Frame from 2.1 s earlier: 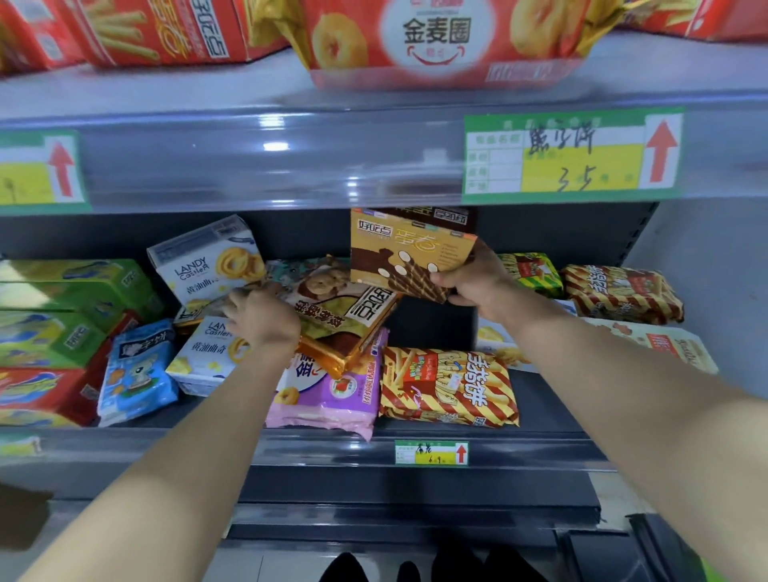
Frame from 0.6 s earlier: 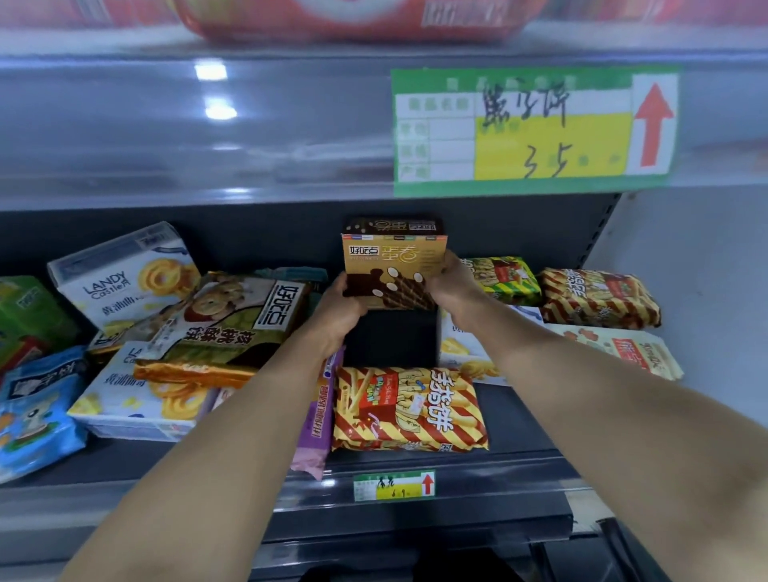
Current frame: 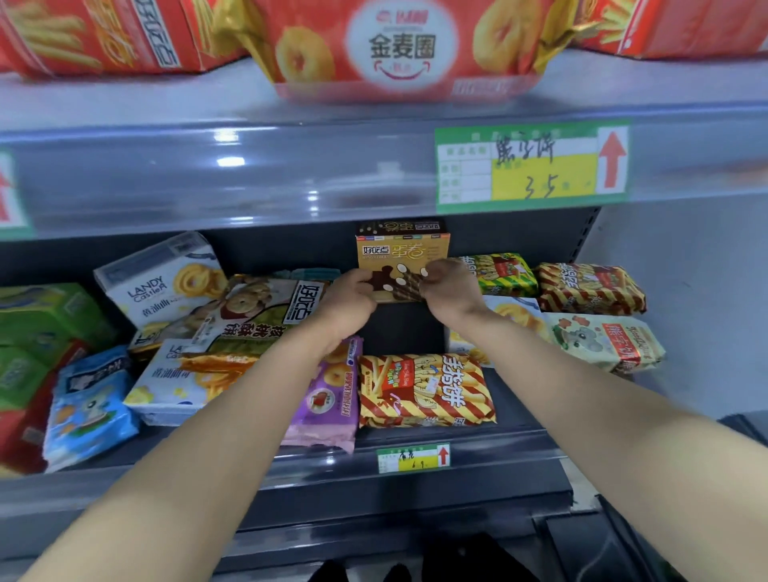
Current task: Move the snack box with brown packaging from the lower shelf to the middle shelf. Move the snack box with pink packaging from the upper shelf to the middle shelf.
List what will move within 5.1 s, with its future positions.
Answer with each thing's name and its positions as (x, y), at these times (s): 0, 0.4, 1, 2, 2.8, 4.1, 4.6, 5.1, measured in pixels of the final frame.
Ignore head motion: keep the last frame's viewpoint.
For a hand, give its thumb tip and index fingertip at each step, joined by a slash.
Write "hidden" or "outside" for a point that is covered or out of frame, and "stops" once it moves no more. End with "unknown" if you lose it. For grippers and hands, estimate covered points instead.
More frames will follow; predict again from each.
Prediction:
brown egg roll box: (402, 260) (402, 234) stops
pink egg roll box: (672, 26) (672, 26) (672, 26) (672, 26) (684, 16) outside (566, 355) (446, 342)
left hand: (373, 306)/(372, 274) (358, 326)/(383, 299) (331, 440)/(382, 383) unknown
right hand: (429, 286)/(424, 289) (405, 320)/(407, 297) (421, 410)/(423, 338) unknown

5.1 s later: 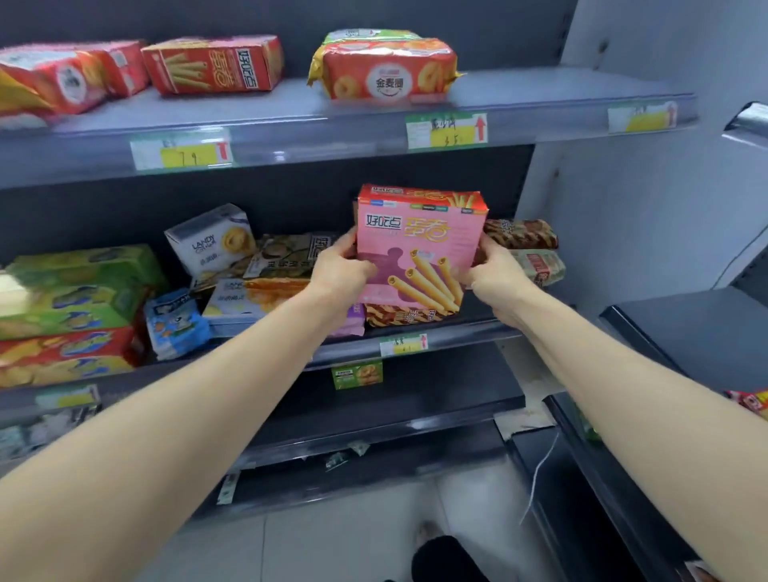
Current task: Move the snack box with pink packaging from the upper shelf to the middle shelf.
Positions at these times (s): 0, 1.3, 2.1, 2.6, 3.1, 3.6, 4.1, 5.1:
pink egg roll box: (419, 248) (396, 232) (392, 238) stops
left hand: (371, 275)/(374, 232) (376, 257)/(383, 237) (371, 261)/(379, 241) (360, 276)/(360, 248) (241, 335)/(249, 304) (217, 330)/(224, 303) (8, 163)/(41, 132) (150, 20)/(150, 28)
right hand: (446, 267)/(450, 235) (425, 234)/(408, 224) (413, 239)/(410, 231) (389, 253)/(392, 229) (299, 309)/(300, 281) (262, 308)/(259, 281) (14, 148)/(1, 117) (204, 21)/(235, 36)

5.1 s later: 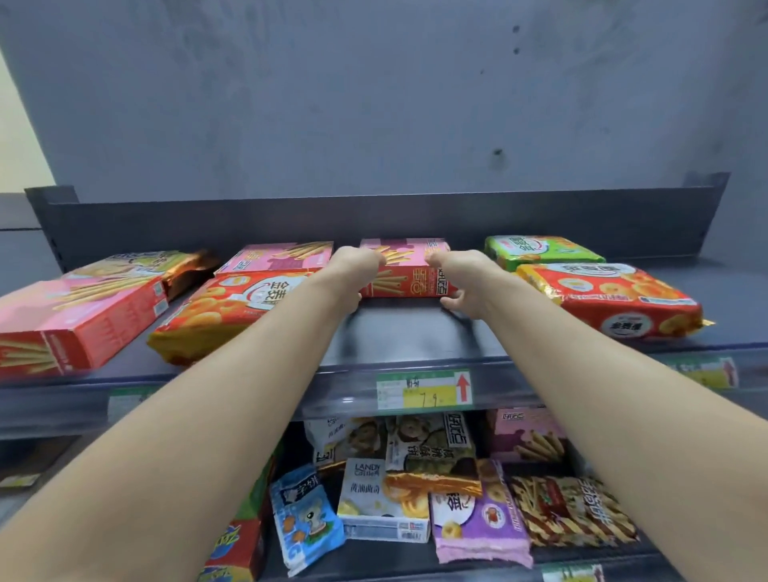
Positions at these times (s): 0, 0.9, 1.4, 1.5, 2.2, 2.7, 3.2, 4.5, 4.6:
pink egg roll box: (404, 266) (451, 228) (582, 335) (601, 373) (558, 424) (529, 425) (521, 433) (506, 425) (506, 425)
left hand: (388, 261)/(375, 259) (401, 231)/(370, 223) (613, 394)/(572, 372) (662, 461)/(600, 415) (565, 451)/(557, 443) (524, 425)/(527, 431) (518, 440)/(523, 443) (732, 484)/(708, 431) (727, 468)/(700, 414)
right hand: (426, 256)/(438, 259) (515, 193)/(548, 200) (760, 323)/(727, 280) outside (654, 453)/(650, 396) (592, 429)/(587, 393) (588, 449)/(565, 419) (750, 480)/(695, 412) (754, 457)/(697, 391)

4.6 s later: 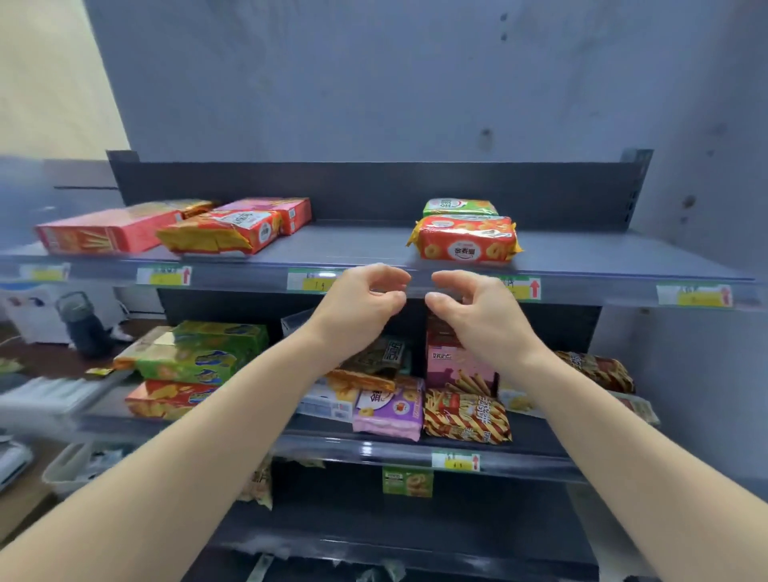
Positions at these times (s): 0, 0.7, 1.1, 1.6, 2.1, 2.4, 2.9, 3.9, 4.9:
pink egg roll box: (271, 214) (271, 214) (271, 214) (278, 217) (277, 190) (284, 151) (313, 166) (484, 356) (472, 366)
left hand: (404, 289)/(414, 270) (203, 220)/(217, 211) (186, 188)/(196, 183) (228, 193)/(224, 202) (211, 164)/(212, 165) (193, 137)/(199, 136) (209, 142)/(202, 106) (450, 352)/(446, 296) (449, 379)/(437, 355)
right hand: (426, 288)/(429, 264) (248, 216)/(259, 204) (239, 195)/(256, 198) (263, 185)/(272, 201) (271, 172)/(272, 176) (264, 157)/(289, 162) (265, 185)/(327, 173) (499, 376)/(502, 378) (482, 378)/(504, 365)

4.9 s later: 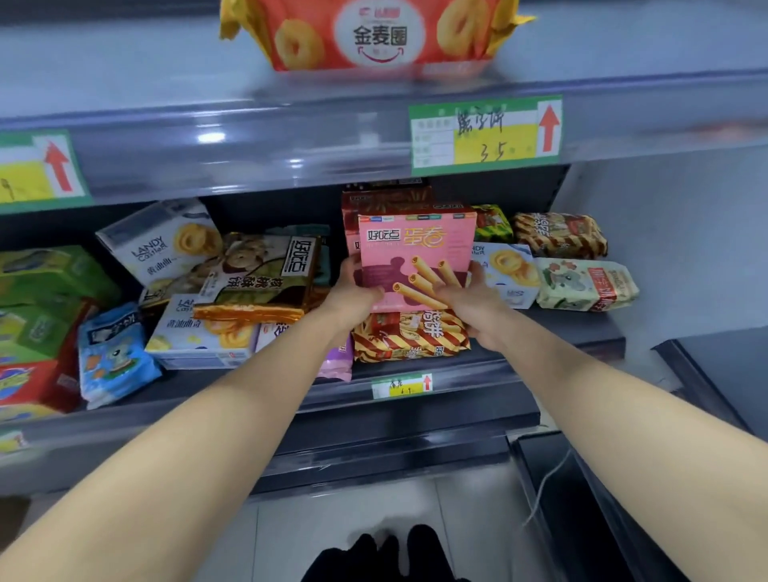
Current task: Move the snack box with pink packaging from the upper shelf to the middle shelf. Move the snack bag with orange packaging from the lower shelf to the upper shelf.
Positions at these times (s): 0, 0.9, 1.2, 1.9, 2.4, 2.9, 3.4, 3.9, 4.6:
pink egg roll box: (415, 258) (458, 249) (381, 254) (390, 254) (404, 270) (405, 281) (400, 285) stops
red and yellow striped snack bag: (410, 335) (468, 329) (484, 331) stops
left hand: (385, 292)/(363, 256) (427, 299)/(404, 251) (351, 305)/(333, 259) (357, 299)/(342, 255) (378, 310)/(372, 280) (371, 303)/(373, 287) (373, 317)/(364, 304) (354, 379)/(340, 327) outside
right hand: (432, 287)/(461, 257) (480, 298)/(505, 245) (421, 295)/(438, 256) (431, 300)/(439, 275) (450, 301)/(457, 285) (434, 300)/(447, 292) (432, 315)/(449, 299) (405, 382)/(422, 302) outside

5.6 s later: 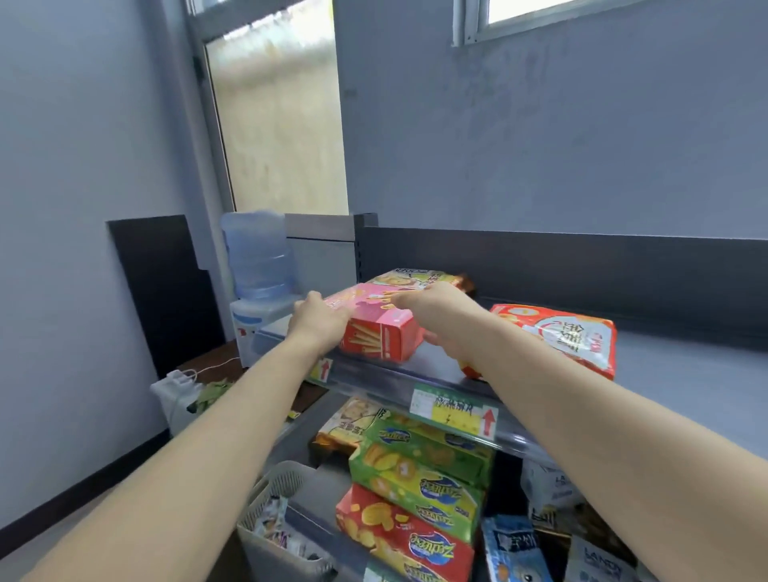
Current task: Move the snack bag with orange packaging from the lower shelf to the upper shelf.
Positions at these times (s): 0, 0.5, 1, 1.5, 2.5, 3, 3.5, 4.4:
pink egg roll box: (378, 320) (366, 313) (364, 253) (357, 325) outside outside outside outside
left hand: (347, 305)/(320, 298) (340, 303)/(310, 299) (316, 267)/(296, 225) (273, 323)/(246, 278) outside outside outside outside

